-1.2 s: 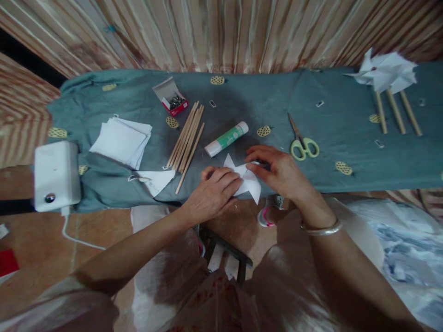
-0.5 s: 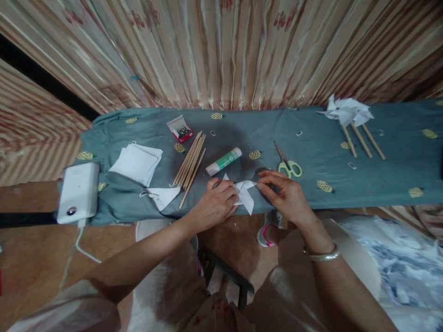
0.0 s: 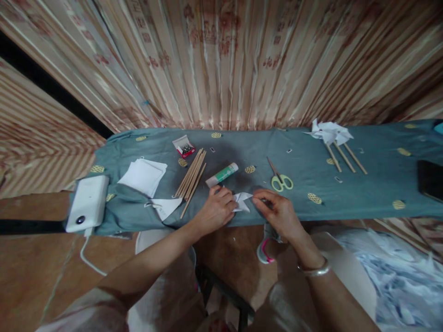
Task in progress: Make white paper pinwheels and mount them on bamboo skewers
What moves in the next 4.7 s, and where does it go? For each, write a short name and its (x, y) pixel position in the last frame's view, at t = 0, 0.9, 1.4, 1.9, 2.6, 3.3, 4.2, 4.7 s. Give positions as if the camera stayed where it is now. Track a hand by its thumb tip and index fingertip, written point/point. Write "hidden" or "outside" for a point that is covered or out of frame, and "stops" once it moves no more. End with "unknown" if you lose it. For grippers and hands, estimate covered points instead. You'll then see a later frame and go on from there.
white paper pinwheel: (239, 201) (244, 222) (245, 225) (241, 221) (238, 219) (234, 220) (235, 203) (242, 212)
left hand: (235, 210)/(236, 208) (241, 230)/(243, 229) (239, 233)/(242, 232) (233, 228)/(241, 225) (240, 225)/(234, 221) (235, 226)/(233, 223) (235, 206)/(232, 203) (247, 216)/(242, 212)

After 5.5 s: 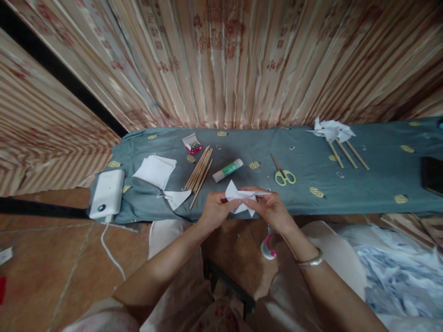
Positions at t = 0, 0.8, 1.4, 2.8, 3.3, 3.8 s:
white paper pinwheel: (243, 198) (237, 175) (238, 181) (236, 177) (218, 161) (168, 133)
left hand: (247, 202)/(242, 200) (244, 177)/(240, 177) (245, 183)/(240, 185) (239, 178)/(236, 177) (220, 163)/(217, 162) (172, 133)/(171, 136)
right hand: (242, 200)/(239, 193) (240, 176)/(240, 178) (238, 180)/(238, 182) (241, 172)/(237, 173) (242, 161)/(239, 165) (224, 171)/(223, 173)

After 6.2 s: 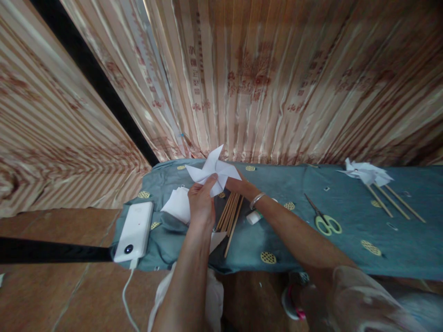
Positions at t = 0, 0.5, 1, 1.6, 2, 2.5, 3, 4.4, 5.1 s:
white paper pinwheel: (215, 172) (218, 173) (273, 209) (279, 215) (276, 215) (287, 220) stops
left hand: (222, 174)/(216, 174) (223, 175)/(218, 176) (276, 212)/(269, 210) (285, 218)/(278, 217) (281, 216)/(272, 215) (295, 225)/(286, 226) (297, 228)/(285, 226) (296, 229)/(285, 226) (293, 230)/(285, 222)

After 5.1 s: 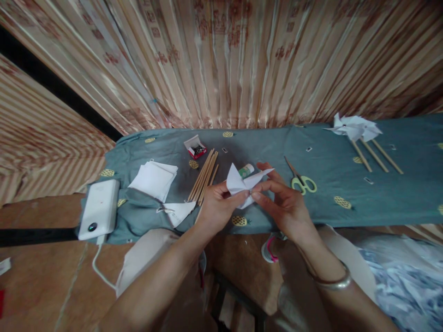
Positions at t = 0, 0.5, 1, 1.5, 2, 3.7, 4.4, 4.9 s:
right hand: (252, 194)/(251, 195) (252, 193)/(249, 197) (250, 193)/(250, 199) (252, 194)/(251, 198) (251, 194)/(254, 179) (251, 193)/(258, 177) (251, 193)/(256, 179) (251, 194)/(255, 179)

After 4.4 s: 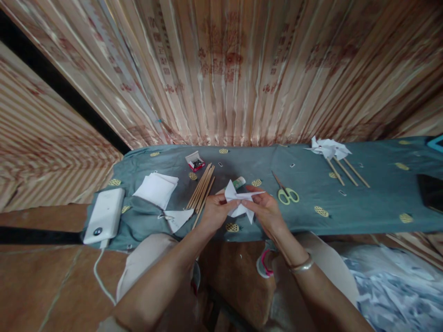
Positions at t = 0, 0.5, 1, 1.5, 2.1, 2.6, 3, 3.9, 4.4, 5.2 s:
white paper pinwheel: (241, 200) (240, 200) (242, 200) (240, 199) (241, 199) (238, 199) (244, 195) (257, 193) (260, 198) (242, 239)
bamboo skewer: hidden hidden hidden hidden hidden hidden hidden hidden (211, 199) (233, 256)
left hand: (246, 201)/(240, 200) (245, 201)/(239, 200) (246, 203)/(240, 199) (244, 202)/(240, 199) (245, 202)/(240, 198) (243, 202)/(239, 198) (230, 186)/(229, 189) (206, 191)/(209, 192) (219, 194)/(221, 192) (239, 240)/(241, 251)
right hand: (242, 201)/(247, 189) (242, 201)/(246, 190) (242, 200)/(246, 191) (244, 198)/(247, 192) (241, 202)/(245, 194) (240, 201)/(243, 193) (247, 195)/(250, 189) (258, 195)/(263, 188) (262, 199)/(264, 191) (249, 238)/(247, 230)

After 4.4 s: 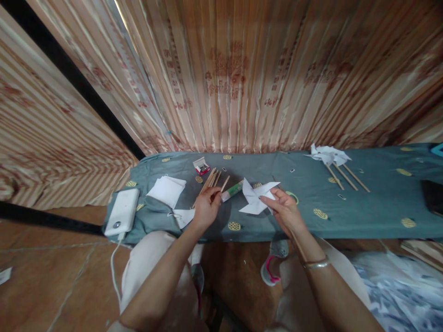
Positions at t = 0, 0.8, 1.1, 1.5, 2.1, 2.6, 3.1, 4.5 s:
white paper pinwheel: (258, 197) (243, 235) (241, 231) (238, 237) (240, 230) (240, 231) (240, 229) (244, 230)
bamboo skewer: (215, 198) (234, 252) (236, 247) (238, 246) (240, 247) (240, 247) (240, 245) (240, 243)
left hand: (222, 194)/(224, 193) (240, 236)/(242, 248) (240, 236)/(243, 246) (241, 241)/(241, 249) (241, 241)/(240, 248) (243, 244)/(241, 247) (243, 241)/(244, 247) (242, 235)/(239, 249)
right hand: (260, 197)/(262, 191) (249, 235)/(248, 227) (251, 233)/(244, 224) (246, 234)/(245, 229) (250, 231)/(245, 223) (251, 231)/(246, 223) (251, 230)/(244, 222) (251, 227)/(249, 221)

